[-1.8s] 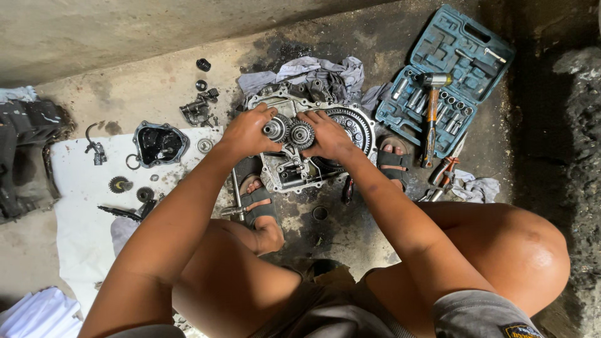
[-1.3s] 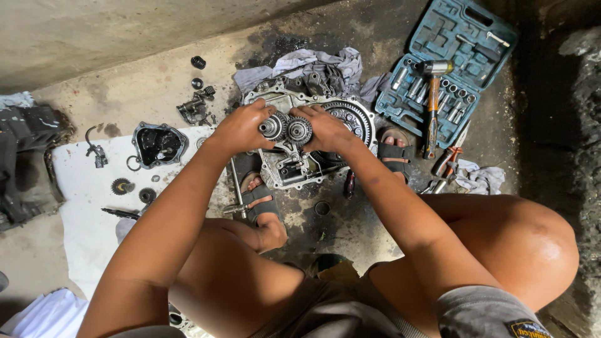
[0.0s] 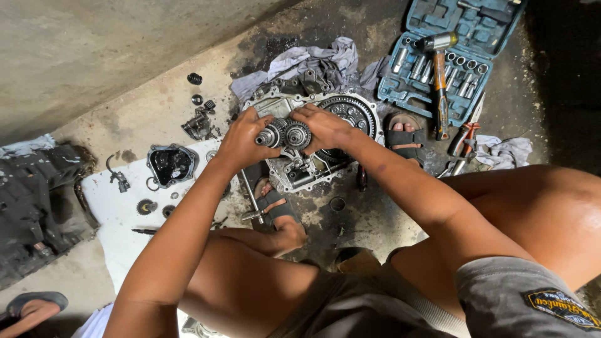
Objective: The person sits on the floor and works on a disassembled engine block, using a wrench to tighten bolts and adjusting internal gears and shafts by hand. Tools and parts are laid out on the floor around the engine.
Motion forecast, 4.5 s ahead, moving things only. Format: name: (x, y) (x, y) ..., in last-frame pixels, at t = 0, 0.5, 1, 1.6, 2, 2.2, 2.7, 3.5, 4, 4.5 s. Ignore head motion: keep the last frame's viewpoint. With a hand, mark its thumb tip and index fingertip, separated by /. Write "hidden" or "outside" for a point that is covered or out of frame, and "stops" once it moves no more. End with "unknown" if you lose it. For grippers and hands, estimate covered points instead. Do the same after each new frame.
long steel gear shaft: (269, 136) (271, 136) (270, 132) (269, 123) hidden hidden hidden hidden hidden (270, 127)
left hand: (279, 156)/(271, 118) (279, 156)/(272, 119) (283, 154)/(268, 116) (273, 103)/(277, 119) (272, 105)/(276, 119) (271, 102)/(275, 118) (288, 101)/(283, 103) (279, 97)/(281, 113) (272, 104)/(270, 124) (249, 113)/(262, 113)
right hand: (309, 153)/(292, 113) (310, 154)/(296, 111) (331, 142)/(328, 112) (291, 144)/(286, 116) (286, 115)/(291, 117) (283, 102)/(287, 113) (277, 77)/(279, 91) (279, 94)/(280, 108) (284, 105)/(283, 118) (302, 88)/(300, 107)

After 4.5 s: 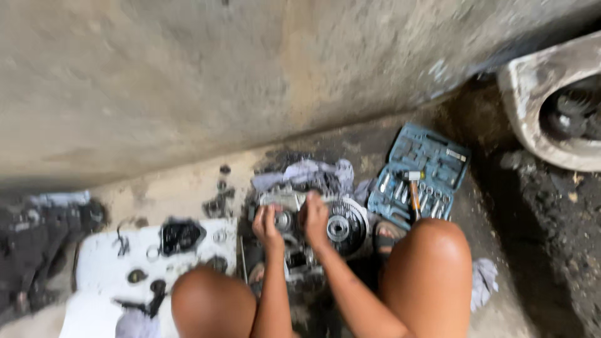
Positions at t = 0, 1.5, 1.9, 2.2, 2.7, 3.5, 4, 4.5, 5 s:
long steel gear shaft: (283, 221) (273, 213) (271, 211) (272, 213) (273, 216) (273, 219) (272, 217) stops
left hand: (269, 207)/(278, 209) (284, 226)/(263, 200) (282, 225)/(265, 201) (279, 230)/(271, 200) (283, 229)/(265, 207) (279, 234)/(269, 206) (279, 231)/(271, 205) (283, 232)/(267, 203) (311, 218)/(259, 208)
right hand: (312, 196)/(307, 209) (407, 241)/(420, 234) (401, 232)/(416, 225) (404, 230)/(421, 223) (410, 229)/(430, 227) (411, 232)/(429, 223) (413, 234)/(428, 226) (391, 233)/(407, 226) (390, 233)/(406, 227)

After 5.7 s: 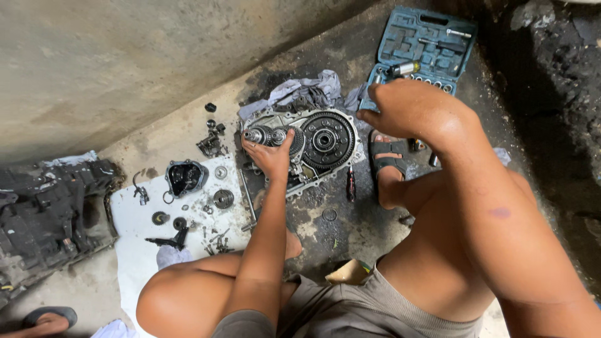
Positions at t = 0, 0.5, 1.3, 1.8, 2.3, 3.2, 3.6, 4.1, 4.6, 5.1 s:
left hand: (292, 129)/(243, 133) (215, 141)/(243, 127) (238, 145)/(247, 130) (220, 120)/(249, 111) (225, 128)/(246, 116) (224, 159)/(213, 152) (223, 157)/(210, 148) (228, 158)/(217, 147) (225, 168)/(213, 157) (226, 166)/(214, 157)
right hand: (362, 120)/(387, 112) (361, 121)/(381, 112) (367, 116)/(391, 108) (361, 115)/(384, 109) (369, 113)/(390, 101) (340, 153)/(343, 128) (322, 156)/(331, 124) (353, 145)/(363, 136) (359, 148)/(354, 139) (359, 148)/(355, 140)

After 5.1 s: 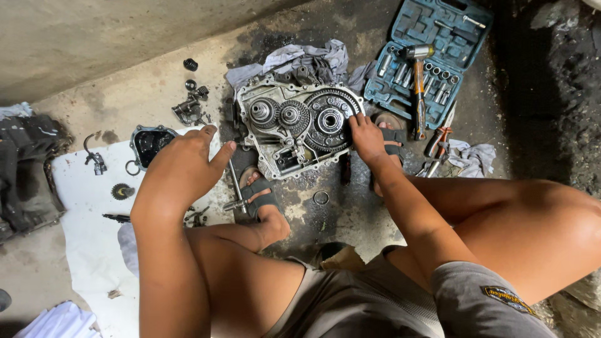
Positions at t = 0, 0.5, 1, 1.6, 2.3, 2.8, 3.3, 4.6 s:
dark red-handled screwdriver: (346, 166) (346, 166) (346, 166) (352, 161) (359, 154) (361, 155) (363, 145) (355, 156)
left hand: (230, 145)/(211, 131) (220, 155)/(202, 142) (223, 156)/(206, 141) (323, 174)/(319, 153) (336, 176)/(327, 146) (337, 177)/(326, 145) (337, 181)/(327, 149) (337, 179)/(326, 144)
right hand: (356, 131)/(353, 121) (353, 122)/(356, 114) (369, 144)/(384, 142) (361, 159)/(357, 173) (354, 153)/(359, 150) (355, 152)/(354, 149) (360, 141)/(361, 146) (352, 154)/(353, 153)

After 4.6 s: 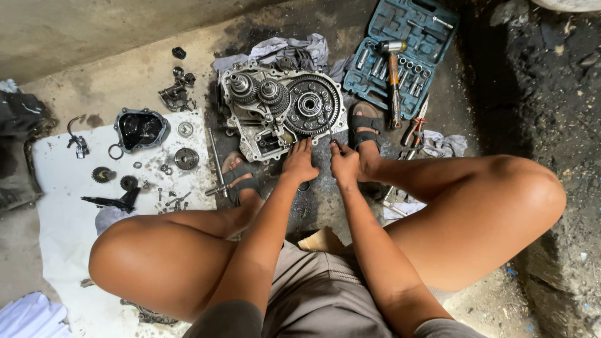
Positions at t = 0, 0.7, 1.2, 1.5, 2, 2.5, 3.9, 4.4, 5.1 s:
dark red-handled screwdriver: (334, 144) (335, 143) (340, 125) (328, 112) (334, 145) (335, 141) (334, 143) (335, 137) (338, 135)
right hand: (332, 141)/(333, 142) (335, 142)/(331, 142) (336, 119)/(341, 125) (325, 105)/(331, 109) (333, 142)/(329, 146) (333, 138)/(329, 144) (334, 141)/(328, 145) (333, 134)/(328, 139) (335, 133)/(332, 141)

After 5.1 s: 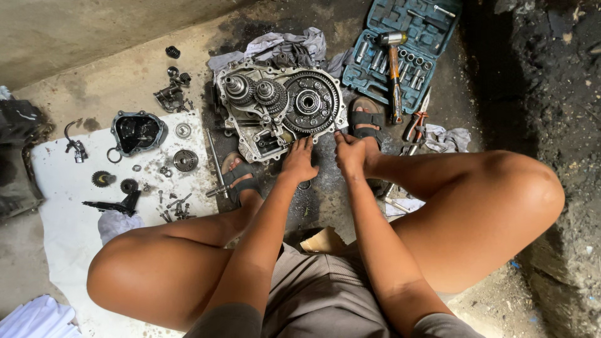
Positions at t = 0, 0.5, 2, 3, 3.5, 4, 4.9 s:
dark red-handled screwdriver: (338, 132) (333, 112) (334, 140) (341, 116) (336, 139) stops
right hand: (334, 131)/(332, 139) (326, 106)/(333, 109) (333, 138)/(328, 143) (335, 111)/(338, 115) (333, 137)/(329, 145) stops

